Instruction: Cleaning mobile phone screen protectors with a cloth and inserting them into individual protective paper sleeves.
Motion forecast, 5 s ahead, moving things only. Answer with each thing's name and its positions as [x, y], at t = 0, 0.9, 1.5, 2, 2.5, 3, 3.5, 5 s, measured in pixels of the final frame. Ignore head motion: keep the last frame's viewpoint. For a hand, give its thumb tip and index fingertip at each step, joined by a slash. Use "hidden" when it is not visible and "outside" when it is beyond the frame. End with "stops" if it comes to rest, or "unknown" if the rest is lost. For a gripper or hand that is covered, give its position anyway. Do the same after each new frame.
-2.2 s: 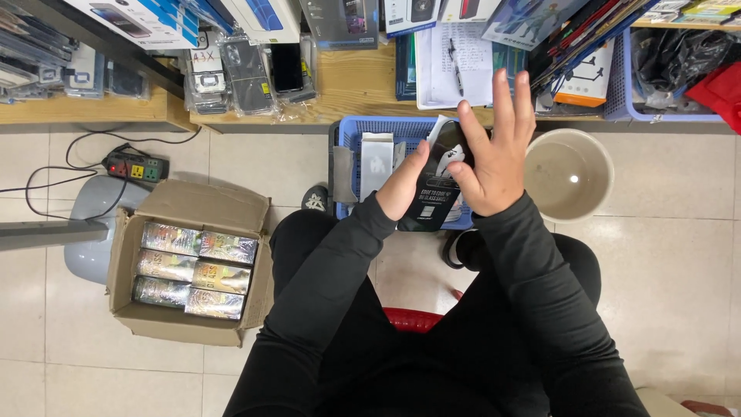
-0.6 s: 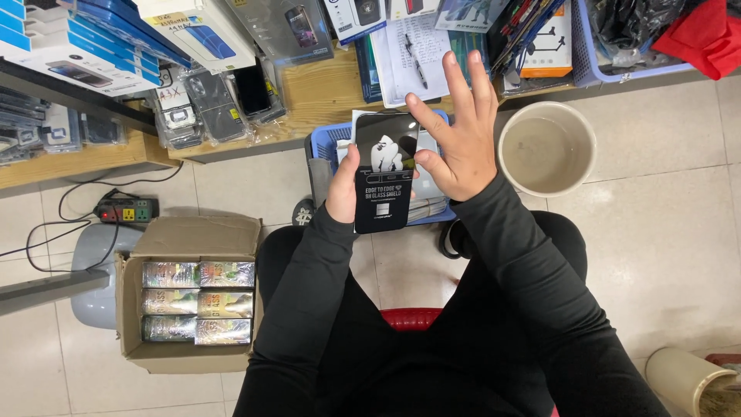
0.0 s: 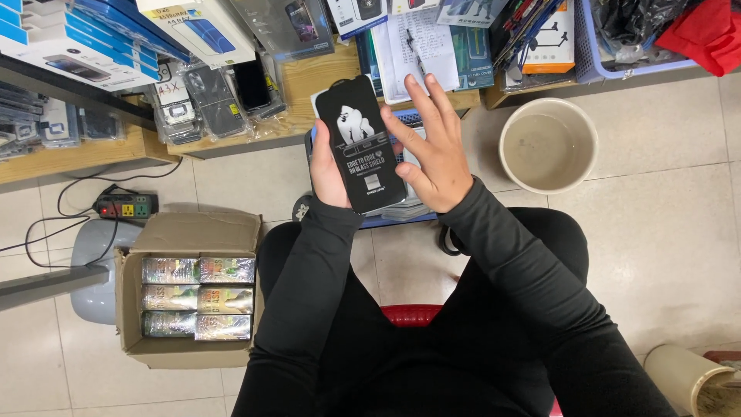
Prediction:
black glass screen protector with gorilla logo: [360, 145] [326, 126] [311, 127] [330, 128] [396, 159] [415, 152] [466, 137] [456, 135]
white paper sleeve: [316, 102] [320, 161] [320, 185] [322, 157] [373, 159] [398, 148] [372, 134] [364, 141]
left hand: [320, 120]/[376, 102] [280, 111]/[327, 90] [261, 115]/[304, 83] [293, 109]/[327, 92] [378, 152]/[379, 82] [438, 185]/[398, 103] [394, 139]/[361, 95] [382, 146]/[374, 109]
right hand: [402, 170]/[383, 112] [375, 233]/[342, 184] [397, 202]/[372, 149] [375, 237]/[347, 190] [408, 200]/[374, 156] [419, 143]/[430, 77] [537, 90]/[452, 62] [511, 95]/[445, 62]

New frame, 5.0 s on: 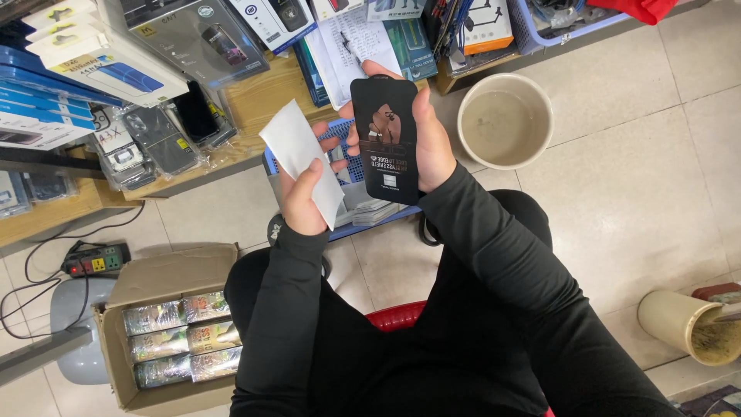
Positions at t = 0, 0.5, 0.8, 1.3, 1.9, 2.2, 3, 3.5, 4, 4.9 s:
black glass screen protector with gorilla logo: [386, 140] [379, 150] [376, 156] [373, 153] [372, 152] [370, 150] [358, 148] [297, 153] [276, 154] [305, 161]
white paper sleeve: [302, 160] [310, 156] [311, 158] [309, 155] [306, 152] [304, 151] [320, 154] [296, 201] [276, 206] [294, 208]
left hand: [318, 162]/[308, 124] [336, 160]/[302, 119] [335, 162]/[306, 121] [334, 158]/[300, 121] [334, 153]/[300, 119] [329, 150]/[301, 118] [341, 162]/[308, 116] [264, 166]/[311, 127] [245, 162]/[291, 127] [273, 170]/[314, 132]
right hand: [425, 93]/[362, 68] [424, 82]/[350, 83] [424, 91]/[338, 86] [417, 87]/[335, 79] [413, 86]/[341, 78] [405, 86]/[343, 78] [377, 119]/[349, 72] [378, 99]/[372, 93] [410, 91]/[431, 113] [378, 104]/[388, 144]

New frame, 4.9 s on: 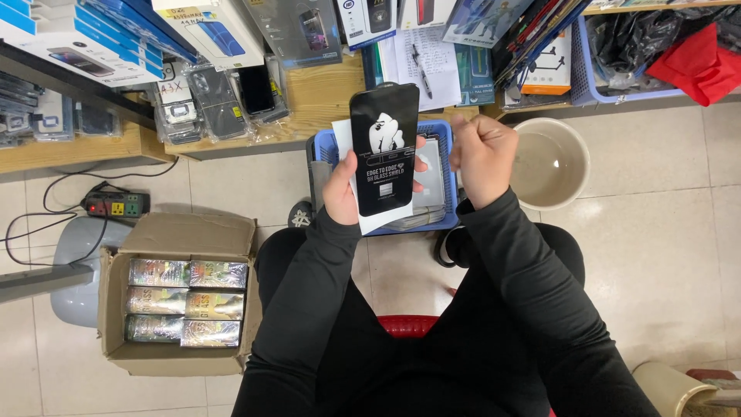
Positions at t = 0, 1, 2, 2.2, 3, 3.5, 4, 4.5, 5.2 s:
black glass screen protector with gorilla logo: [384, 149] [504, 108] [424, 127] [412, 131] [379, 144] [423, 177] [407, 188] [383, 163] [349, 119]
white paper sleeve: [361, 191] [410, 148] [409, 154] [397, 166] [377, 144] [423, 177] [407, 188] [383, 163] [349, 119]
left hand: [354, 151]/[399, 126] [404, 150]/[405, 140] [407, 146]/[403, 154] [391, 141]/[393, 140] [357, 122]/[371, 132] [416, 156]/[411, 166] [390, 148]/[395, 166] [343, 114]/[335, 146] [335, 111]/[334, 100]
right hand: [457, 115]/[458, 153] [575, 86]/[545, 70] [430, 137]/[429, 105] [400, 155]/[410, 111] [373, 194]/[377, 215] [444, 129]/[438, 155] [444, 126]/[439, 158] [395, 178]/[390, 183] [387, 170]/[386, 188]

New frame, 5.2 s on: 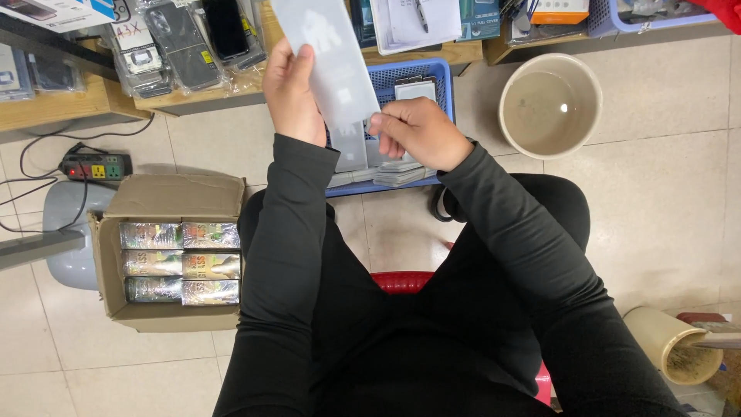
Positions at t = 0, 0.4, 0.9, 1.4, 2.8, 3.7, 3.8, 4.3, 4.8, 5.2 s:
white paper sleeve: [326, 58] [346, 117] hidden hidden hidden hidden hidden hidden hidden hidden
black glass screen protector with gorilla logo: hidden hidden hidden hidden [377, 34] [353, 40] [334, 36] [324, 24] [435, 100] [507, 43]
white paper sleeve: hidden hidden hidden [347, 120] [376, 33] [358, 96] [345, 96] [344, 102] [423, 184] [434, 197]
left hand: [309, 47]/[308, 34] [329, 117]/[328, 86] [360, 138]/[343, 130] [359, 147]/[345, 130] [367, 71]/[359, 77] [298, 61]/[411, 71] [292, 63]/[397, 63] [289, 74]/[395, 68] [384, 128]/[466, 144] [412, 152]/[482, 168]
right hand: [373, 118]/[373, 140] [415, 81]/[421, 103] [410, 96]/[411, 90] [422, 91]/[422, 80] [412, 84]/[406, 92] [380, 149]/[374, 147] [372, 159]/[367, 158] [369, 149]/[360, 150] [492, 86]/[401, 46] outside

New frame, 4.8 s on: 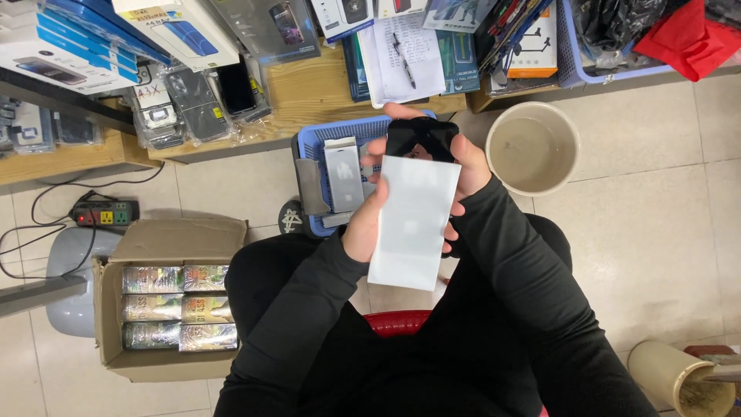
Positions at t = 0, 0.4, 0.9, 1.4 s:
black glass screen protector with gorilla logo: [419, 151] [478, 102] [391, 183] [381, 186]
white paper sleeve: [413, 222] [424, 234] [383, 247] [351, 199]
left hand: [376, 174]/[449, 186] [401, 195]/[466, 207] [362, 159]/[424, 170] [345, 146]/[407, 150]
right hand: [465, 139]/[388, 107] [554, 49]/[496, 19] [406, 132]/[373, 113] [426, 142]/[396, 97]

